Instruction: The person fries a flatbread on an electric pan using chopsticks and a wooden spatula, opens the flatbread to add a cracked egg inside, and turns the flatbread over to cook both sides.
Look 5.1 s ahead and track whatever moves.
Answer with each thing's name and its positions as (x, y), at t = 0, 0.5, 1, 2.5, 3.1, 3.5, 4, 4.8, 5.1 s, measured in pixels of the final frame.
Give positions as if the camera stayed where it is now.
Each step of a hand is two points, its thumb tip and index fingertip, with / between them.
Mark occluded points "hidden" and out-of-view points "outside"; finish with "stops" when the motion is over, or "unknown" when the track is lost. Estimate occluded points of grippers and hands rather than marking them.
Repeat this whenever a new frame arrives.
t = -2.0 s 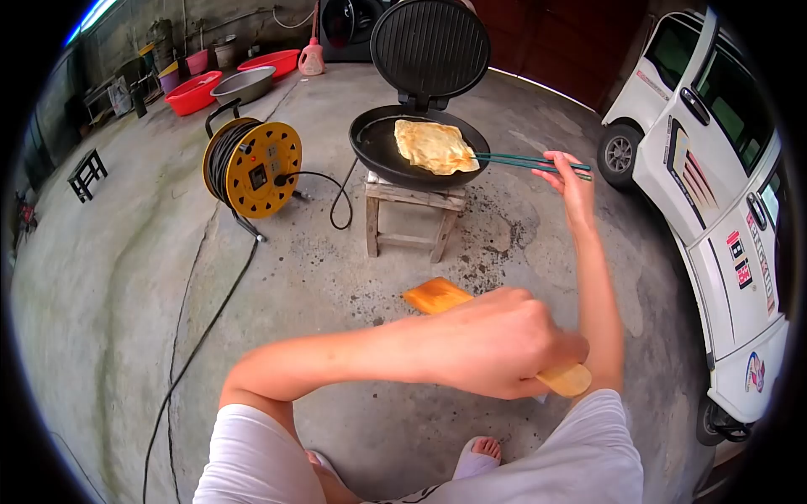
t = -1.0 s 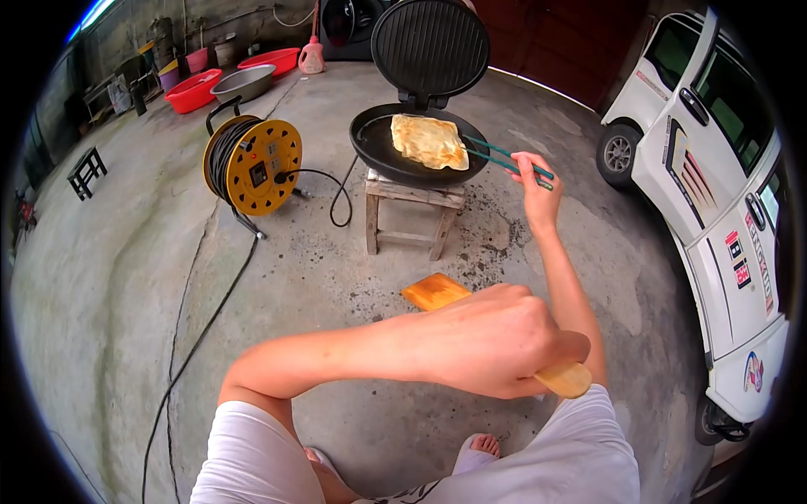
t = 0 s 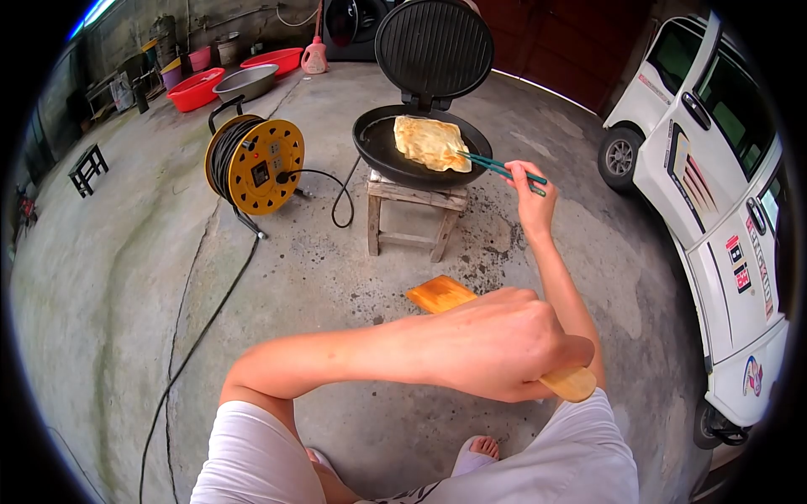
green chopsticks: (499, 169) (497, 172) (497, 172) (497, 171) (497, 172) (462, 125) (471, 130) (488, 138) (500, 147)
wooden spatula: (444, 296) (444, 298) (445, 298) hidden (444, 298) (410, 276) (270, 249) (417, 240) (476, 226)
right hand: (516, 162)/(509, 167) (513, 163)/(507, 168) (514, 164)/(506, 169) (515, 164)/(507, 169) (515, 165)/(509, 169) (477, 109)/(472, 116) (474, 104)/(477, 116) (503, 122)/(495, 131) (518, 136)/(507, 143)

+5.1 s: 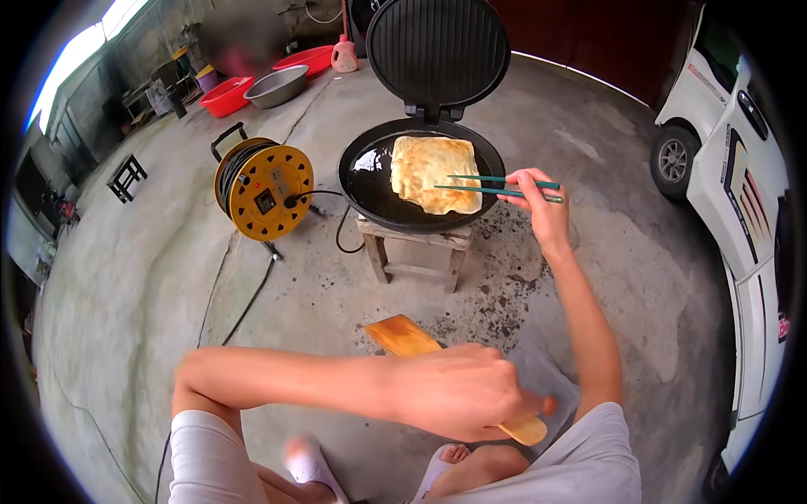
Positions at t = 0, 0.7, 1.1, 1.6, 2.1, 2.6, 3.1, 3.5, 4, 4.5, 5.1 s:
green chopsticks: (497, 186) (476, 162) (479, 188) (488, 191) (432, 214) (418, 216) (425, 206) (427, 209) (486, 205) (450, 185) (463, 187)
wooden spatula: (406, 338) (308, 335) (322, 333) (312, 329) (306, 332) stops
golden square flatbread: (435, 174) (435, 174) (435, 174) (435, 174) (429, 174) (428, 173) (430, 167) (420, 172) (418, 175) stops
left hand: (495, 425)/(502, 406) (385, 440)/(388, 423) (406, 429)/(409, 414) (393, 433)/(396, 415) (386, 437)/(388, 422) (385, 444)/(381, 421) (378, 435)/(380, 416) (382, 434)/(382, 415) (382, 442)/(381, 424) (383, 446)/(377, 425) (380, 437)/(372, 415)
right hand: (521, 170)/(508, 179) (503, 137)/(495, 148) (511, 171)/(499, 179) (520, 179)/(509, 186) (436, 224)/(440, 219) (415, 233)/(418, 225) (423, 224)/(425, 218) (429, 214)/(433, 211) (496, 190)/(497, 202) (464, 183)/(465, 188) (478, 177)/(476, 183)

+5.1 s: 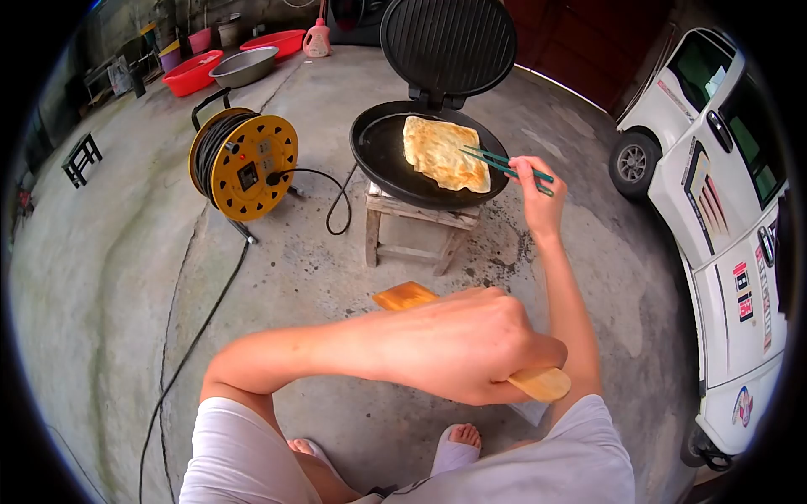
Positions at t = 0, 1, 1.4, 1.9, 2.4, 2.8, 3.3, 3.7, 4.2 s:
green chopsticks: (504, 165) (499, 185) (481, 192) (477, 193) (477, 192) (477, 192) (487, 189) (479, 187) (480, 190)
right hand: (522, 158)/(514, 163) (528, 178)/(515, 183) (496, 190)/(492, 196) (491, 193)/(488, 198) unknown

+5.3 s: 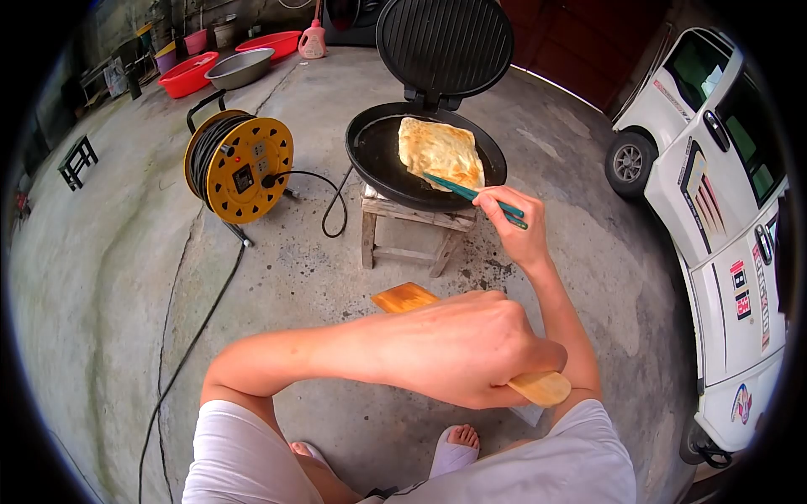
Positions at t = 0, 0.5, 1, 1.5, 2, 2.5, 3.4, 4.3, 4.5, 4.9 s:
green chopsticks: (472, 194) (472, 195) (472, 195) (486, 188) (442, 192) (510, 139) (483, 178) (514, 159) (525, 173) (495, 162)
golden square flatbread: (440, 154) (440, 154) (440, 154) (440, 154) (437, 150) (450, 132) (437, 148) (445, 153) (443, 159) (450, 157)
left hand: (532, 399)/(524, 372) (533, 397)/(525, 372) (531, 397)/(526, 372) (524, 392)/(520, 373) (523, 394)/(529, 373) (523, 396)/(520, 374) (524, 399)/(531, 380) (523, 398)/(530, 378) (528, 398)/(536, 378) (527, 401)/(542, 388)
right hand: (483, 198)/(481, 200) (484, 196)/(482, 201) (485, 196)/(483, 201) (503, 186)/(496, 191) (442, 211)/(443, 204) (532, 132)/(520, 137) (490, 165)/(492, 171) (525, 144)/(520, 153) (537, 149)/(532, 163) (509, 148)/(501, 159)

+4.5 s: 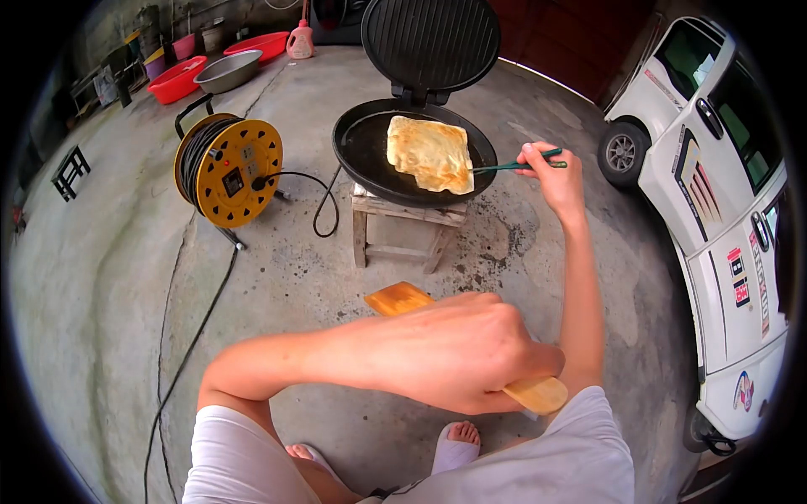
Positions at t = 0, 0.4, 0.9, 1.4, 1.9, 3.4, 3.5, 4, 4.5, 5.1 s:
green chopsticks: (514, 165) (484, 155) (502, 170) (489, 177) (492, 173) (505, 182) stops
right hand: (526, 141)/(522, 155) (497, 140)/(490, 152) (522, 161)/(512, 169) (500, 177)/(495, 180) (519, 165)/(504, 173) (533, 164)/(518, 175) (533, 165)/(518, 174) (529, 165)/(514, 174) (530, 165)/(515, 173) (521, 168)/(515, 175)

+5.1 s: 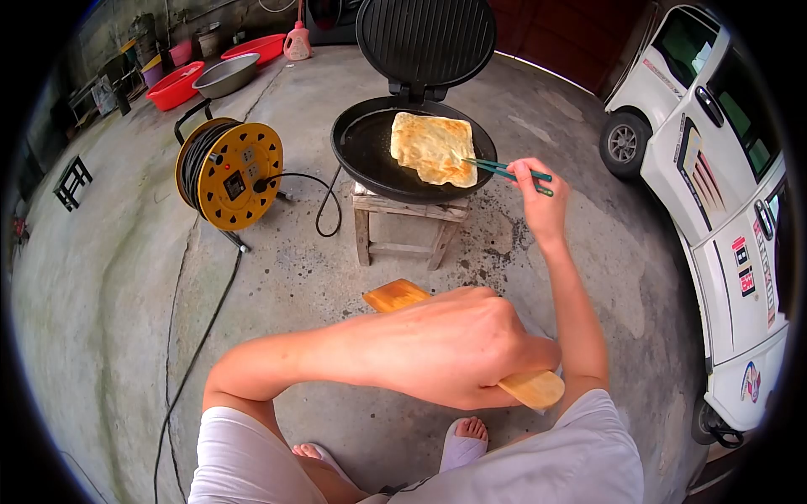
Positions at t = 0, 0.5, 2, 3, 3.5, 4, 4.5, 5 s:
green chopsticks: (504, 171) (505, 167) (496, 167) (489, 165) (493, 167) (464, 181) (464, 177) (456, 182)
right hand: (519, 160)/(514, 168) (518, 159)/(513, 166) (528, 156)/(512, 162) (523, 157)/(508, 164) (531, 161)/(516, 168) (465, 195)/(468, 191) (469, 189)/(471, 185) (454, 195)/(459, 189)

